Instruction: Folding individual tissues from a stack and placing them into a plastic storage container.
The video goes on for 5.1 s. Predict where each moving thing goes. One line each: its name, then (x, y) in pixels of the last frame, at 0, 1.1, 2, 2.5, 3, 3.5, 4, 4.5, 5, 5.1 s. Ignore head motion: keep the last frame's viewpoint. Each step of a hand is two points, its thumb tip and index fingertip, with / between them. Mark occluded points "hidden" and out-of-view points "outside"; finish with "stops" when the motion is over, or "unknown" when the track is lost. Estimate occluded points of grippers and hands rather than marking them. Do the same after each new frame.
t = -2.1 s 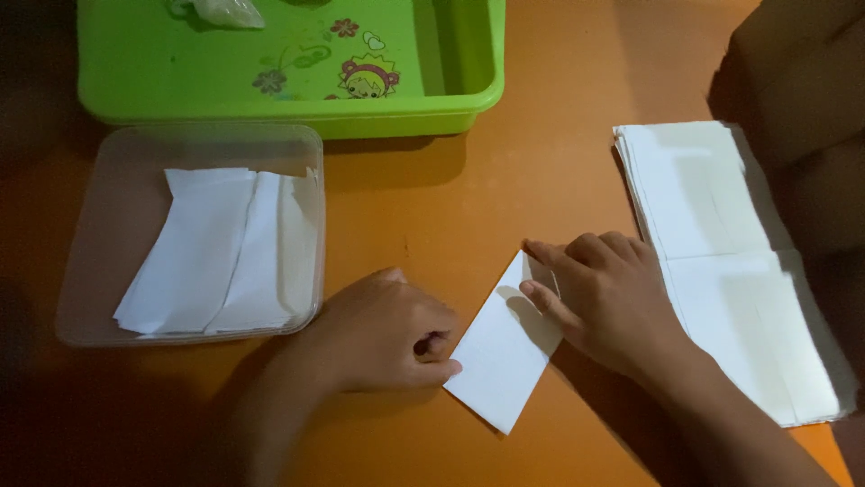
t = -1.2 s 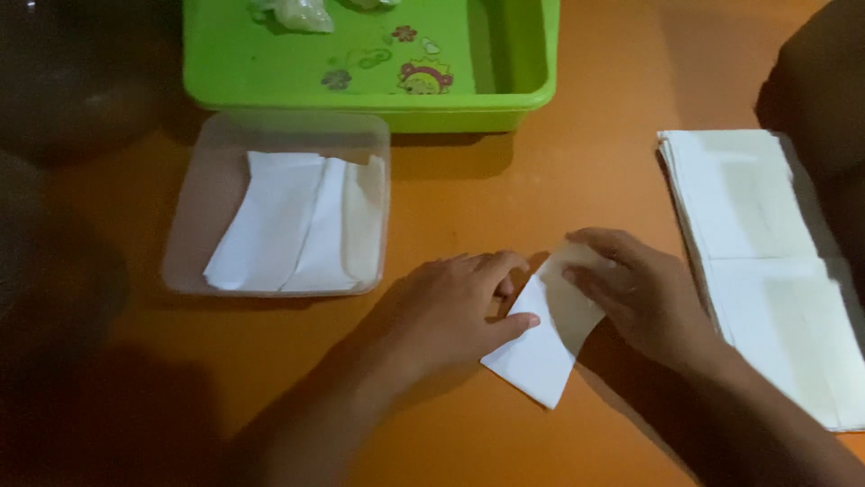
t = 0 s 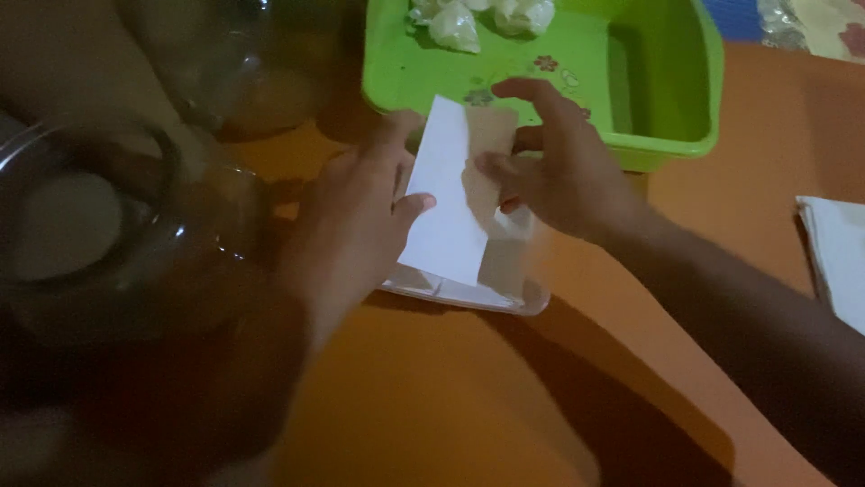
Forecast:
folded white tissue: (457, 189) (416, 214) (414, 214) (409, 214) (401, 213) (418, 219) stops
left hand: (427, 206)/(424, 138) (451, 257)/(397, 272) (483, 288)/(401, 277) (486, 293)/(404, 291) (491, 304)/(416, 291) (510, 258)/(457, 260) (626, 270)/(598, 265) (702, 318)/(675, 324) (668, 297)/(645, 326) (672, 296)/(646, 326)
right hand: (482, 160)/(493, 100) (432, 203)/(432, 178) (440, 203)/(440, 172) (429, 192)/(416, 177) (426, 203)/(436, 215) (481, 208)/(443, 198) (630, 267)/(621, 236) (747, 320)/(728, 301) (704, 314)/(688, 304) (705, 315)/(685, 306)

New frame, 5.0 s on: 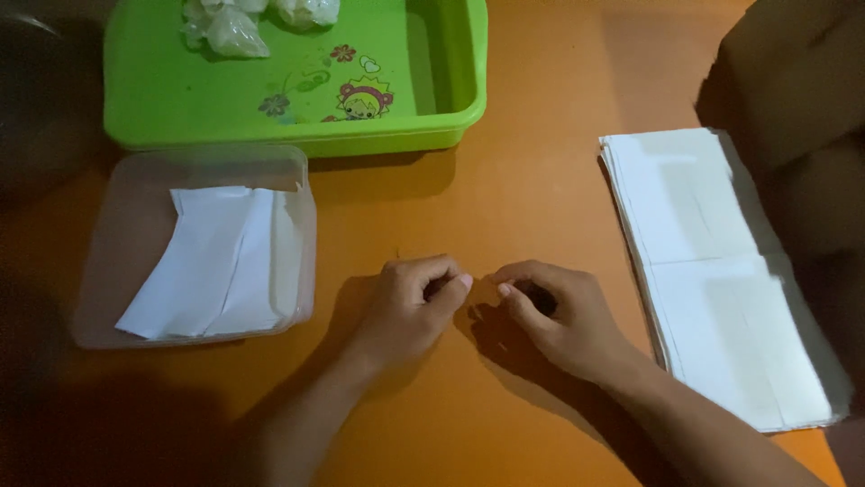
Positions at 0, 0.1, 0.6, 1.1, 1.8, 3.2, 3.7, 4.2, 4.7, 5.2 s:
white tissue sheet: (714, 258) (714, 258) (714, 258) (714, 258) (714, 258) (714, 258) (710, 265) (727, 263) (737, 258) (738, 258)
left hand: (465, 274)/(450, 308) (467, 273)/(451, 308) (465, 276)/(451, 309) (468, 279)/(454, 310) (492, 276)/(471, 306) (678, 300)/(688, 265) (674, 306)/(682, 263) (687, 304)/(708, 259) (657, 290)/(707, 252) (700, 280)/(710, 242)
right hand: (501, 283)/(490, 276) (501, 283)/(487, 279) (503, 285)/(489, 284) (504, 285)/(489, 284) (529, 334)/(507, 307) (750, 261)/(763, 217) (744, 266)/(750, 228) (765, 251)/(784, 225) (800, 250)/(808, 222) (799, 249)/(808, 225)

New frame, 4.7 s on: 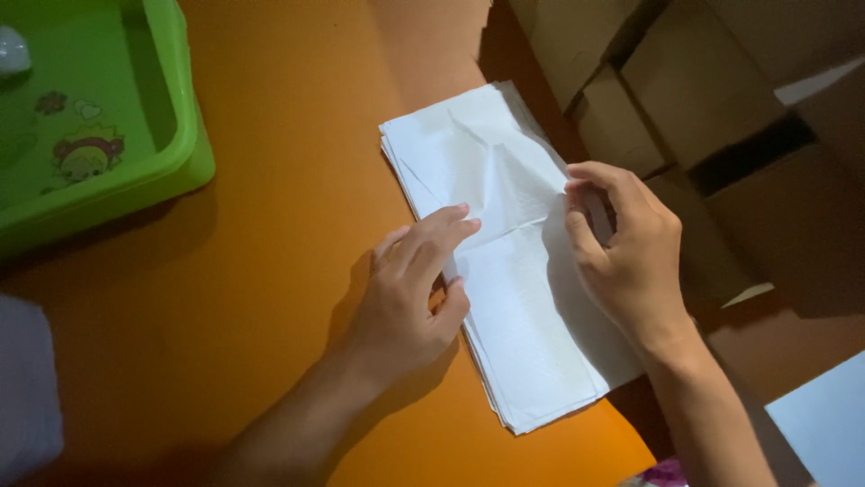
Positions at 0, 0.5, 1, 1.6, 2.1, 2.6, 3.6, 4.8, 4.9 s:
white tissue sheet: (516, 227) (514, 230) (491, 210) (230, 313) (285, 335) (280, 336) (281, 352) (285, 402) (292, 403)
left hand: (451, 285)/(477, 234) (474, 269)/(476, 224) (419, 237)/(430, 191) (153, 358)/(122, 312) (219, 369)/(162, 288) (197, 360)/(182, 295) (204, 386)/(213, 352) (178, 354)/(168, 310) (184, 358)/(171, 312)
right hand: (574, 200)/(570, 172) (572, 201)/(570, 175) (567, 182)/(552, 156) (335, 269)/(296, 268) (327, 300)/(297, 252) (315, 305)/(357, 219) (359, 302)/(345, 315) (348, 292)/(349, 252) (348, 287)/(348, 251)

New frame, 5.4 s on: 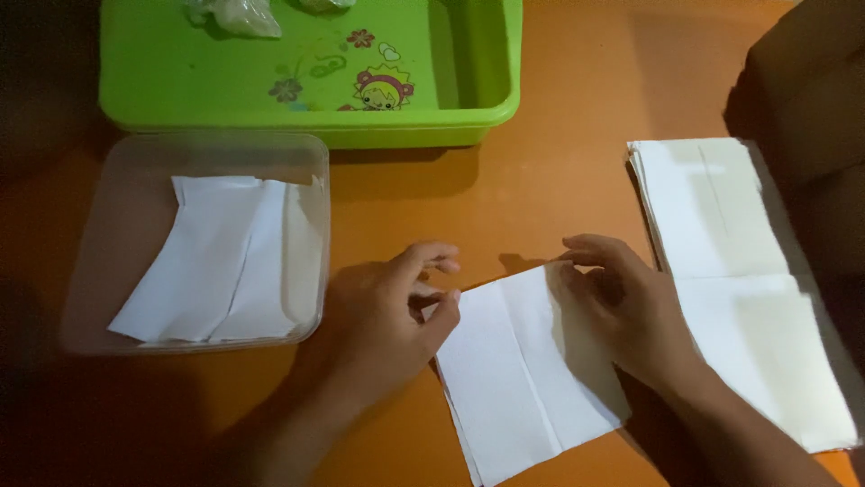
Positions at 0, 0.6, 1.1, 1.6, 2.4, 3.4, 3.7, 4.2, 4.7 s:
white tissue sheet: (527, 368) (502, 375) (503, 377) (513, 372) (512, 374) (508, 375) (514, 373) (505, 378) (512, 372)
left hand: (454, 293)/(454, 255) (430, 303)/(426, 286) (425, 309)/(427, 291) (417, 310)/(421, 296) (416, 312)/(432, 274) (413, 310)/(433, 258) (415, 311)/(433, 260) (412, 313)/(435, 260) (412, 313)/(434, 268)
right hand: (565, 278)/(566, 245) (497, 338)/(486, 302) (486, 337)/(487, 300) (520, 303)/(525, 262) (507, 321)/(516, 286) (497, 325)/(502, 284) (519, 300)/(522, 261) (481, 344)/(486, 303) (526, 299)/(542, 264)

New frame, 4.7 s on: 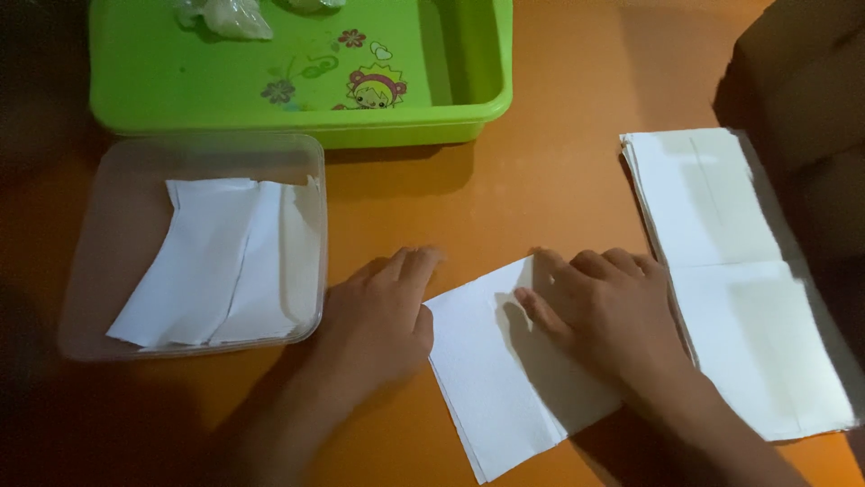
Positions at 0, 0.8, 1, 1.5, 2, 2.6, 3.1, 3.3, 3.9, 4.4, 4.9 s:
white tissue sheet: (514, 365) (515, 366) (517, 364) (520, 372) (512, 377) (495, 331) (484, 277) (494, 272) (500, 258) (507, 254) (511, 290)
left hand: (413, 309)/(433, 264) (413, 308)/(433, 264) (413, 310)/(435, 264) (441, 298)/(444, 262) (471, 306)/(474, 282) (439, 265)/(441, 258) (393, 237)/(403, 239) (417, 246)/(413, 233) (434, 261)/(418, 229) (430, 270)/(423, 232) (415, 255)/(423, 246)
right hand: (525, 292)/(540, 257) (524, 297)/(534, 254) (534, 290)/(535, 250) (527, 286)/(520, 275) (522, 300)/(511, 290) (540, 277)/(543, 233) (535, 281)/(526, 252) (541, 267)/(529, 248) (557, 259)/(547, 238) (560, 268)/(552, 244) (585, 264)/(554, 253)

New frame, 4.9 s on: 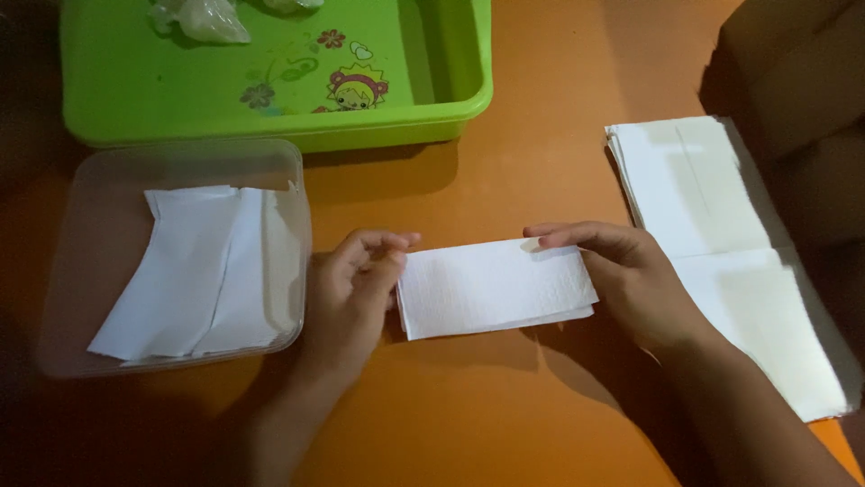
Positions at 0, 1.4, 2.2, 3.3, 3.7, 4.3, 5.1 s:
white tissue sheet: (496, 287) (504, 339) (491, 350) (504, 338) (496, 345) (496, 345) (508, 339)
left hand: (398, 256)/(406, 246) (447, 318)/(458, 290) (453, 330)/(445, 335) (454, 335)/(446, 336) (438, 344)/(448, 333) (437, 352)/(429, 339) (445, 353)/(438, 336)
right hand: (569, 258)/(538, 248) (535, 266)/(525, 227) (483, 348)/(480, 326) (542, 278)/(542, 276) (500, 315)/(470, 292) (505, 324)/(495, 315) (541, 268)/(527, 234)

